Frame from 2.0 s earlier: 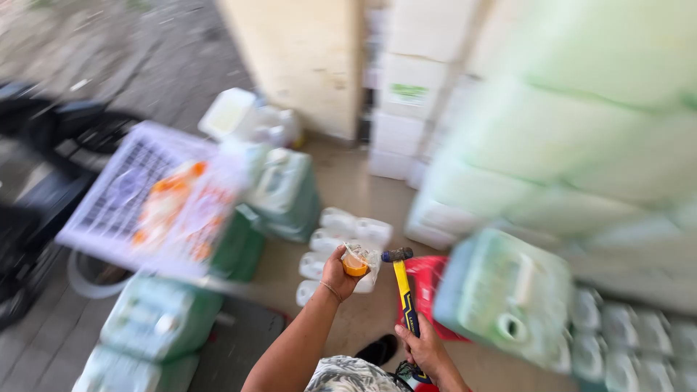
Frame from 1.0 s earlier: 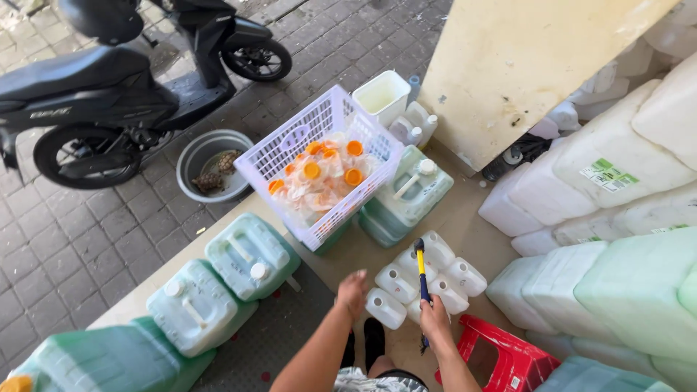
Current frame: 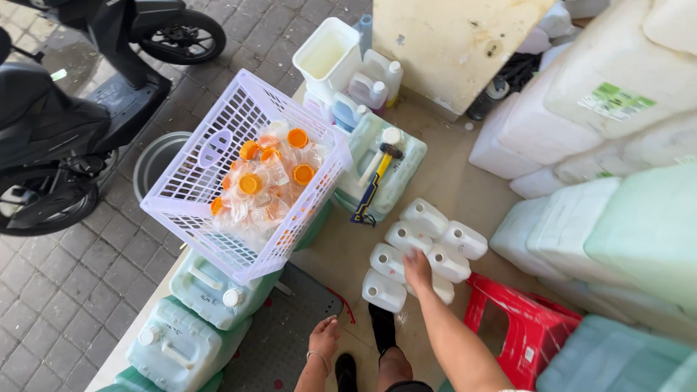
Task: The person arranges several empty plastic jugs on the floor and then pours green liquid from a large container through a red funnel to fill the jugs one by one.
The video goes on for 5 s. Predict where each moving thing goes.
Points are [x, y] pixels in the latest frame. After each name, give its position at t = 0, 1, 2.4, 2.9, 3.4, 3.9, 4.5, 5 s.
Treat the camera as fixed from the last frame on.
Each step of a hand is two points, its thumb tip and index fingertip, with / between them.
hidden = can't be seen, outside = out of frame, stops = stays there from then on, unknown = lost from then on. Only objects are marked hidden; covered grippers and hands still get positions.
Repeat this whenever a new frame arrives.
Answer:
small white plastic jug: [383, 292] [383, 292] [401, 334] [413, 345] stops
small white plastic jug: [439, 290] [439, 290] [434, 349] [444, 353] stops
small white plastic jug: [389, 262] [389, 262] [389, 262] [389, 262] [389, 262] [383, 265] [348, 335] [347, 352]
small white plastic jug: [449, 262] [449, 262] [449, 262] [449, 262] [449, 262] [438, 267] [381, 322] [379, 355]
left hand: [337, 318]/[338, 316] outside [407, 358]/[400, 352] [417, 368]/[410, 356] [402, 303]/[392, 290] [394, 278]/[387, 270] [355, 369]/[342, 347] [352, 383]/[341, 359]
right hand: [400, 251]/[410, 242] outside [434, 364]/[445, 364] [444, 369]/[455, 369] [444, 300]/[452, 296] [446, 285]/[449, 275] [385, 344]/[395, 334] [378, 376]/[386, 369]

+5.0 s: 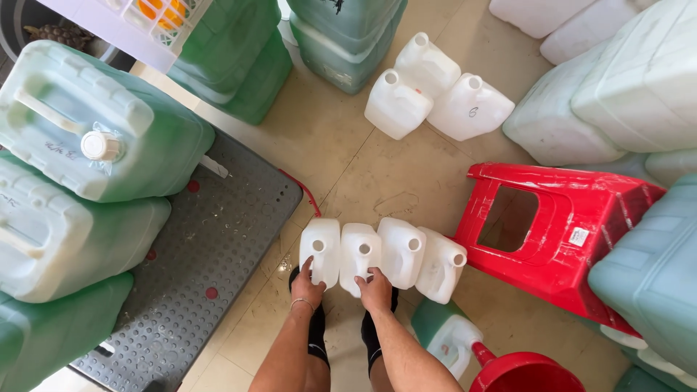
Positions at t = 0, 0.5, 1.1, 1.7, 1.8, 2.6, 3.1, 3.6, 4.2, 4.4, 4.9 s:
red funnel: [525, 375] [525, 375] [525, 375] [525, 375] [525, 375] [520, 385] outside outside stops
large open jerrycan of green liquid: [651, 272] [651, 272] [651, 272] [651, 272] [651, 272] [651, 272] [651, 272] [651, 272] outside outside outside
left hand: [323, 284]/[311, 256] [333, 303]/[313, 281] [387, 329]/[379, 312] [467, 345]/[460, 329] [473, 347]/[466, 330] [499, 391]/[485, 359] outside/[512, 378] [656, 346]/[625, 312] outside/[683, 291] [679, 284]/[676, 288] [661, 289]/[663, 291]
right hand: [356, 278]/[367, 272] [375, 297]/[383, 288] [408, 342]/[411, 328] outside/[527, 386] outside outside outside outside outside outside outside

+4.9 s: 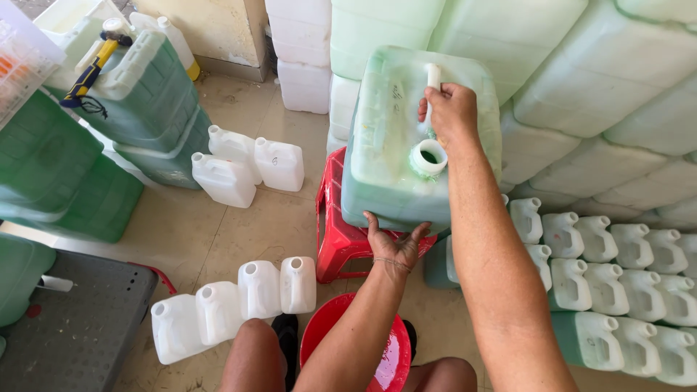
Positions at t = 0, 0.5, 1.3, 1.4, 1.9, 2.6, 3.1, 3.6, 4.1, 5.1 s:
large open jerrycan of green liquid: [417, 139] [426, 152] [434, 225] [436, 228] [435, 228] [436, 228] [438, 228] [440, 227] [437, 211] [447, 198]
left hand: [363, 212]/[397, 220] [364, 229]/[381, 222] [319, 327]/[319, 306] [321, 331]/[323, 309] [326, 333]/[325, 311] stops
right hand: [430, 86]/[424, 96] [432, 140]/[432, 125] [444, 237]/[434, 234] [443, 241]/[432, 238] [445, 243]/[436, 241] [443, 252]/[432, 252] [443, 260]/[432, 259] [443, 270]/[431, 266] [441, 257]/[429, 255] [456, 221]/[448, 228]

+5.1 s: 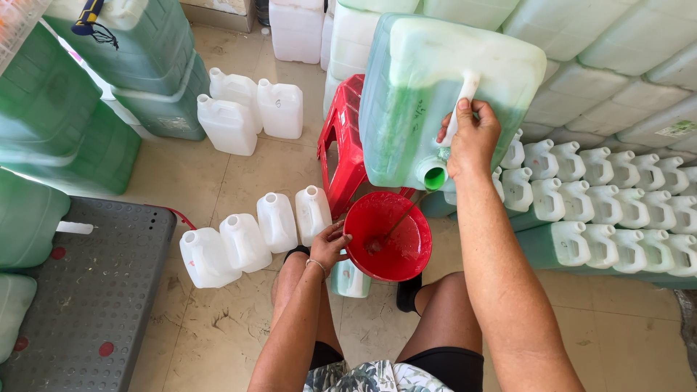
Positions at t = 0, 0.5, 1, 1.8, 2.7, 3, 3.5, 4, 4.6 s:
small white plastic jug: [313, 213] [313, 213] [313, 213] [313, 213] [310, 210] [311, 210] [315, 245] [315, 270] [312, 284]
red funnel: [387, 236] [388, 228] [386, 216] [382, 226] [374, 233] [377, 237] [377, 237] [378, 235] [338, 230]
large open jerrycan of green liquid: [449, 100] [443, 74] [441, 40] [426, 59] [430, 68] stops
left hand: [350, 236]/[345, 221] [352, 225]/[343, 216] [348, 210]/[343, 205] [341, 221]/[339, 216] [322, 228]/[309, 224] [325, 224]/[310, 218] [324, 264]/[312, 252] [319, 289]/[310, 273] [280, 226]/[283, 217]
right hand: [464, 97]/[457, 107] [461, 50]/[453, 63] [457, 14]/[452, 18] [461, 13]/[463, 6] [421, 224]/[417, 224] [424, 227]/[420, 229] [421, 228]/[419, 226] [423, 231]/[419, 231] [383, 219]/[381, 219]

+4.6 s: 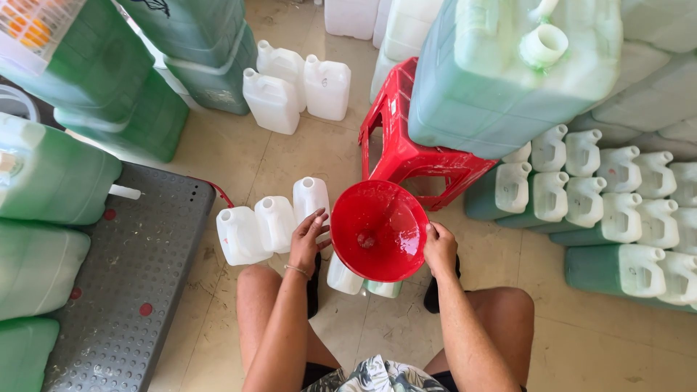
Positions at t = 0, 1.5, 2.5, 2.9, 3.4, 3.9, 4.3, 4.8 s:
small white plastic jug: [344, 277] [344, 277] [372, 307] [375, 304] [382, 298] stops
red funnel: [379, 231] [366, 241] [389, 248] [407, 261] [425, 253] stops
large open jerrycan of green liquid: [512, 74] [512, 74] [512, 74] [512, 74] [512, 74] [499, 43] [499, 44] [492, 33]
left hand: [319, 219]/[323, 210] [312, 228]/[314, 220] [371, 280]/[370, 276] [379, 275]/[378, 271] [370, 185]/[373, 179] [416, 121]/[443, 145] [415, 124]/[442, 139] [409, 117]/[439, 132]
right hand: [429, 224]/[425, 223] [434, 251]/[432, 251] [439, 244]/[435, 240] [457, 258]/[453, 252] [568, 137]/[554, 142] outside outside outside

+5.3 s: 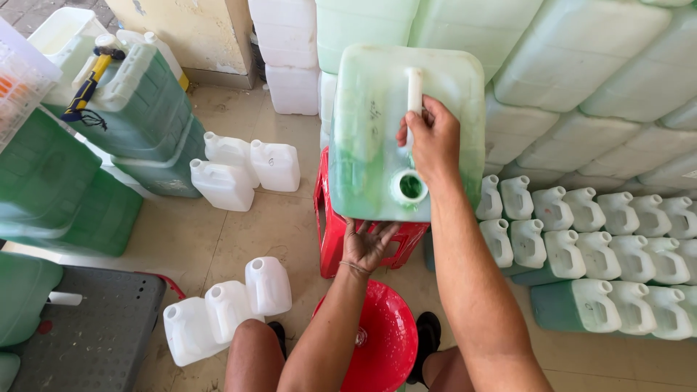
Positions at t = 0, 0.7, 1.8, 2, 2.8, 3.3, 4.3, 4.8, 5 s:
large open jerrycan of green liquid: [406, 133] [390, 253] [383, 291] [385, 273] [382, 255] [372, 259] stops
left hand: [346, 212]/[376, 212] [320, 333]/[319, 310] [329, 331]/[331, 309] [331, 331]/[332, 310] [331, 329]/[333, 309] stops
right hand: [410, 114]/[406, 100] [417, 202]/[411, 200] [428, 247]/[417, 249] [425, 255]/[414, 258] [423, 262]/[412, 267] [424, 250]/[411, 258] [428, 232]/[415, 243] [429, 235]/[416, 246] [430, 239]/[416, 249]

